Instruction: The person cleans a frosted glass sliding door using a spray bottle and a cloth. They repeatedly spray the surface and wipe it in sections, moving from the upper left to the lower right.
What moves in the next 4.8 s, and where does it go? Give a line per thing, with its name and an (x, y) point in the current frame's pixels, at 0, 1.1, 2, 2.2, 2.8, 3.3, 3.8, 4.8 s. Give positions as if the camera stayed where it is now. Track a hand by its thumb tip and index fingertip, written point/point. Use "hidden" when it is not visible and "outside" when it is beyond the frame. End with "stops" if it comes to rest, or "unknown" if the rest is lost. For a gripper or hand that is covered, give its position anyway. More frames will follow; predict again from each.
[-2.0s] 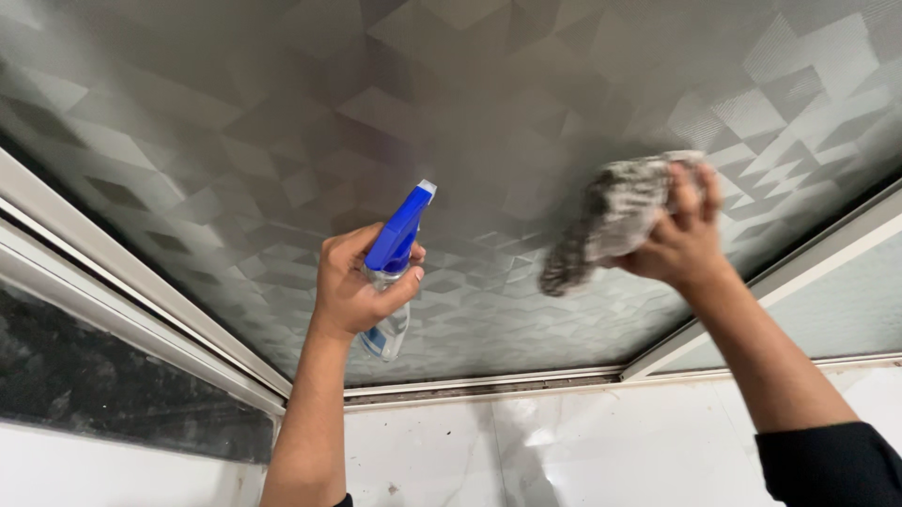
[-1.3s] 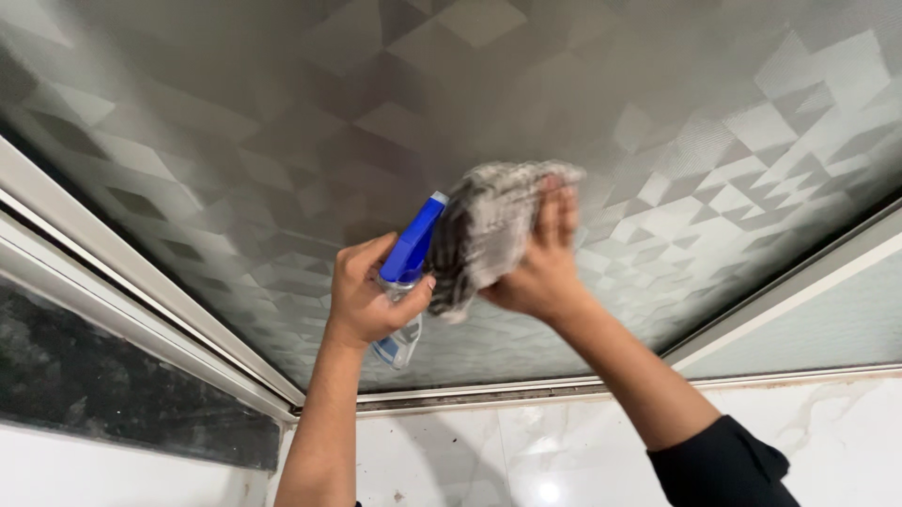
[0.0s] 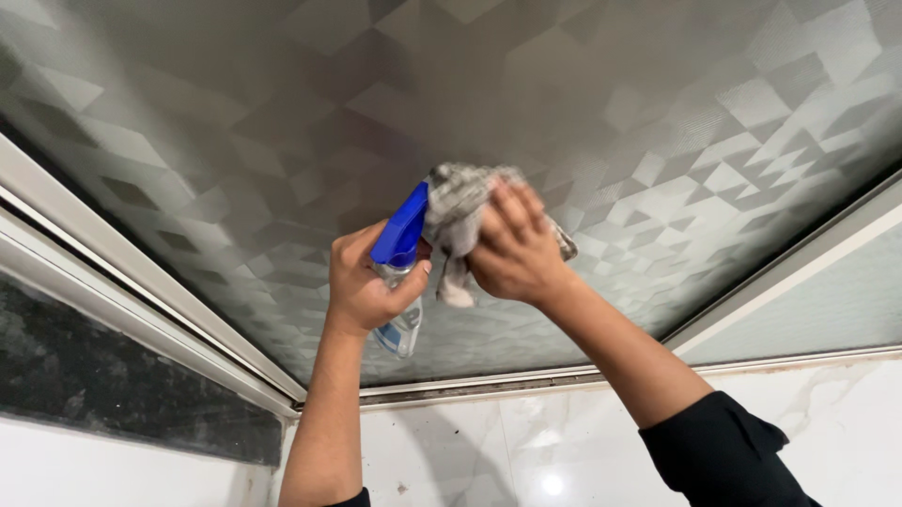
clear spray bottle with blue trigger head: (396, 275) (396, 276) (393, 272) (394, 272) (387, 271) (391, 272) (385, 275) (376, 270)
grey and white striped cloth: (469, 214) (490, 235) (595, 199) (501, 222) (658, 227) (606, 213) (520, 248) (523, 214)
left hand: (423, 262)/(415, 233) (422, 267)/(418, 245) (418, 265)/(413, 250) (418, 266)/(413, 246) (410, 263)/(409, 245) (414, 263)/(412, 239) (412, 267)/(399, 222) (402, 264)/(386, 217)
right hand: (469, 241)/(457, 220) (487, 258)/(482, 232) (576, 217)/(576, 172) (489, 239)/(490, 201) (633, 238)/(646, 201) (575, 219)/(587, 184) (524, 258)/(528, 245) (502, 236)/(512, 200)

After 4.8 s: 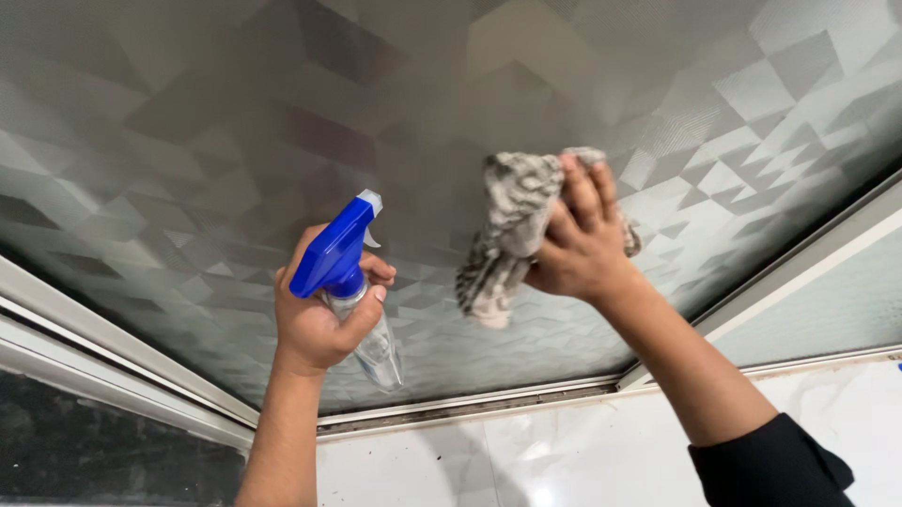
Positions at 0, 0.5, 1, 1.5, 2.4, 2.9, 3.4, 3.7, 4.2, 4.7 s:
clear spray bottle with blue trigger head: (348, 293) (346, 290) (404, 302) (468, 280) (491, 295) (507, 302) (520, 302) (494, 274) stops
grey and white striped cloth: (519, 223) (603, 220) (699, 190) (700, 194) (675, 210) (664, 233) (663, 237) (684, 233) (562, 265) (741, 240)
left hand: (380, 284)/(360, 229) (376, 283)/(357, 230) (432, 294)/(420, 247) (508, 279)/(506, 232) (529, 288)/(523, 269) (538, 291)/(537, 270) (543, 283)/(545, 268) (526, 260)/(533, 226) (517, 259)/(522, 224) (516, 259)/(523, 228)
right hand: (495, 248)/(506, 207) (575, 243)/(586, 195) (643, 215)/(712, 147) (643, 215)/(709, 151) (626, 231)/(679, 172) (623, 242)/(667, 192) (620, 255)/(673, 202) (619, 265)/(673, 204) (531, 286)/(533, 251) (692, 238)/(766, 212)

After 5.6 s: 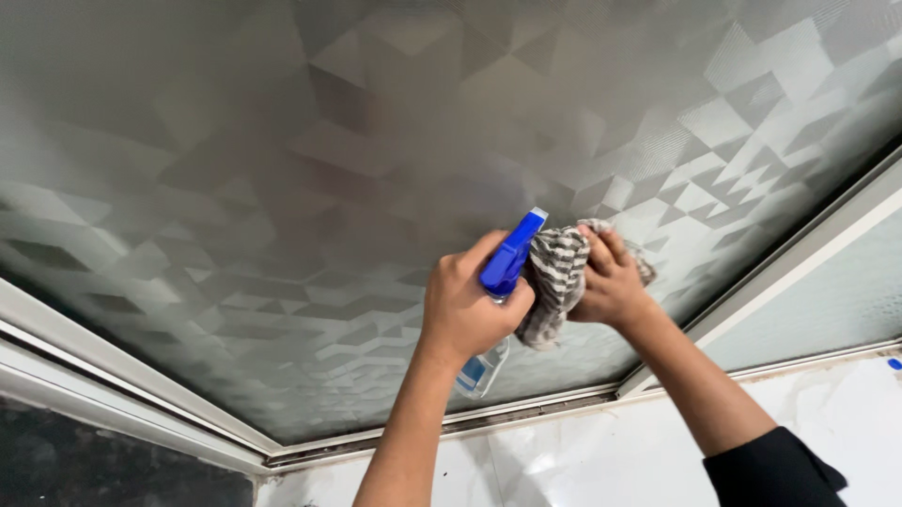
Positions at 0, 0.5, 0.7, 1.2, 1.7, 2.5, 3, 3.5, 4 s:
clear spray bottle with blue trigger head: (496, 297) (484, 294) (484, 292) (483, 298) (482, 300) (481, 305) (474, 304) (476, 307) (474, 312)
grey and white striped cloth: (568, 273) (706, 221) (708, 215) (574, 246) (641, 240) (594, 247) (670, 239) (723, 228) (558, 280)
left hand: (519, 276)/(517, 244) (508, 274)/(508, 241) (505, 271)/(507, 242) (508, 275)/(506, 242) (507, 281)/(510, 250) (503, 286)/(507, 257) stops
right hand: (545, 291)/(546, 254) (657, 224)/(726, 179) (646, 215)/(735, 171) (539, 274)/(547, 220) (599, 266)/(622, 213) (533, 271)/(564, 213) (636, 244)/(670, 196) (667, 222)/(756, 181) (557, 290)/(542, 264)

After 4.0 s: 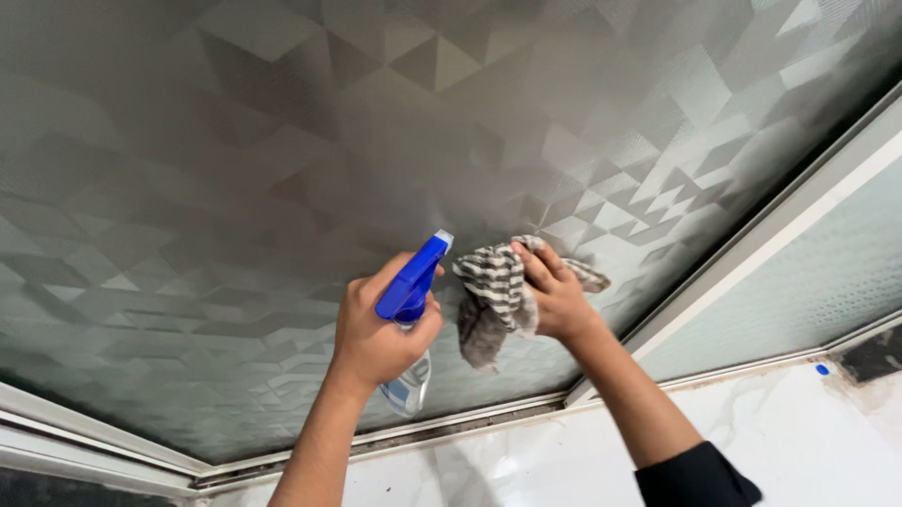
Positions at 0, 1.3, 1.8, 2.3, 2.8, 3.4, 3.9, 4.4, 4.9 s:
clear spray bottle with blue trigger head: (407, 323) (413, 334) (408, 333) (407, 332) (496, 312) (503, 318) (476, 299) stops
grey and white striped cloth: (505, 289) (497, 305) (586, 271) (679, 242) (667, 245) (652, 244) (656, 251) (502, 345) (587, 237)
left hand: (433, 301)/(437, 268) (436, 313)/(437, 281) (431, 312)/(434, 280) (430, 312)/(429, 278) (519, 296)/(520, 262) (525, 309)/(536, 280) (499, 289)/(500, 265) (494, 281)/(488, 260) (493, 289)/(490, 265)
right hand: (504, 298)/(489, 272) (482, 322)/(472, 290) (558, 284)/(581, 232) (657, 238)/(721, 201) (640, 234)/(709, 201) (635, 237)/(696, 204) (643, 249)/(702, 209) (521, 354)/(507, 349) (543, 261)/(588, 202)

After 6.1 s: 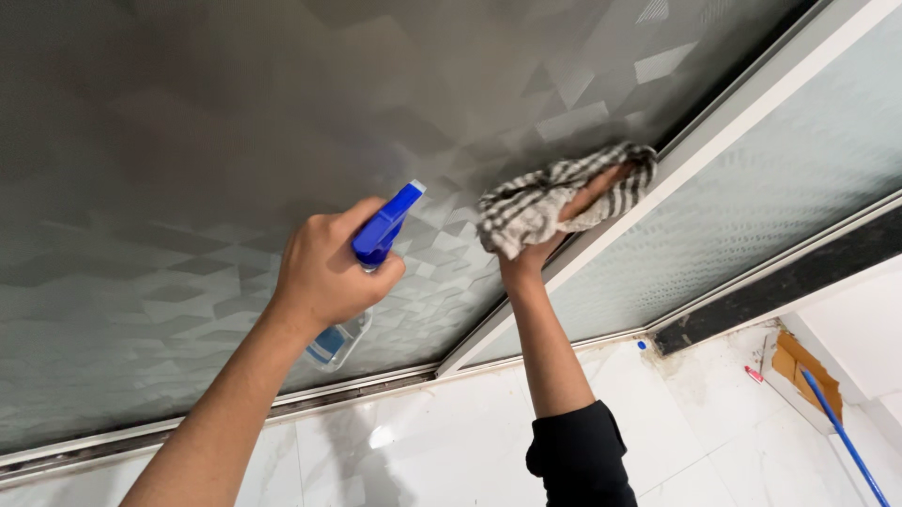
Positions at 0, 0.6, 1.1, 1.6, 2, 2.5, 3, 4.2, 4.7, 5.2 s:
clear spray bottle with blue trigger head: (366, 269) (376, 273) (373, 271) (364, 274) (365, 272) (365, 270) (289, 252) (208, 219) (217, 222) (227, 238)
grey and white striped cloth: (561, 197) (465, 231) (549, 221) (449, 236) (535, 243) (464, 191) (455, 197) (506, 115) (364, 243) (500, 119)
left hand: (384, 254)/(389, 222) (396, 259)/(395, 223) (389, 253)/(392, 219) (389, 250)/(391, 221) (387, 250)/(390, 225) (394, 248)/(394, 219) (321, 224)/(314, 213) (256, 198)/(266, 177) (262, 195)/(272, 180) (267, 211)/(278, 191)
right hand: (540, 203)/(580, 175) (437, 247)/(465, 194) (514, 225)/(561, 198) (435, 237)/(456, 197) (531, 231)/(573, 213) (412, 207)/(441, 158) (410, 205)/(440, 157) (441, 134)/(490, 70) (379, 252)/(349, 245) (465, 132)/(498, 82)

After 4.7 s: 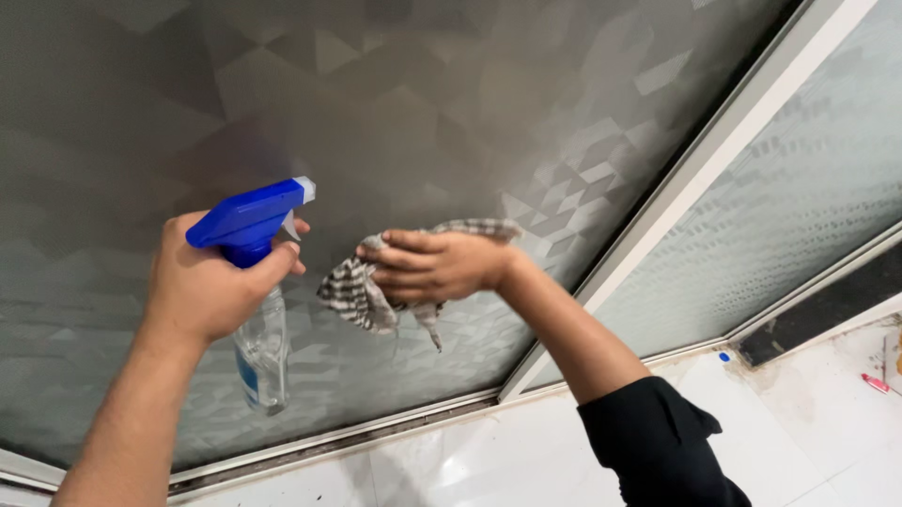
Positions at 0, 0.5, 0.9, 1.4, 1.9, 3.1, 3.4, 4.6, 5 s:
clear spray bottle with blue trigger head: (252, 275) (263, 288) (276, 285) (266, 298) (266, 321) (280, 326) (270, 326) (271, 333) (271, 335)
grey and white striped cloth: (392, 277) (503, 143) (396, 281) (478, 177) (462, 213) (375, 300) (466, 285) (514, 275) (572, 264)
left hand: (289, 246)/(297, 231) (295, 260)/(304, 240) (313, 256)/(318, 234) (300, 264)/(310, 244) (299, 291)/(300, 263) (307, 290)/(302, 276) (297, 293)/(306, 265) (294, 303)/(306, 277) (295, 303)/(307, 282)
right hand: (407, 284)/(378, 281) (471, 160)/(495, 108) (406, 289)/(401, 278) (451, 207)/(481, 141) (426, 227)/(443, 174) (362, 315)/(364, 278) (445, 301)/(462, 254) (488, 283)/(506, 243) (555, 260)/(598, 233)

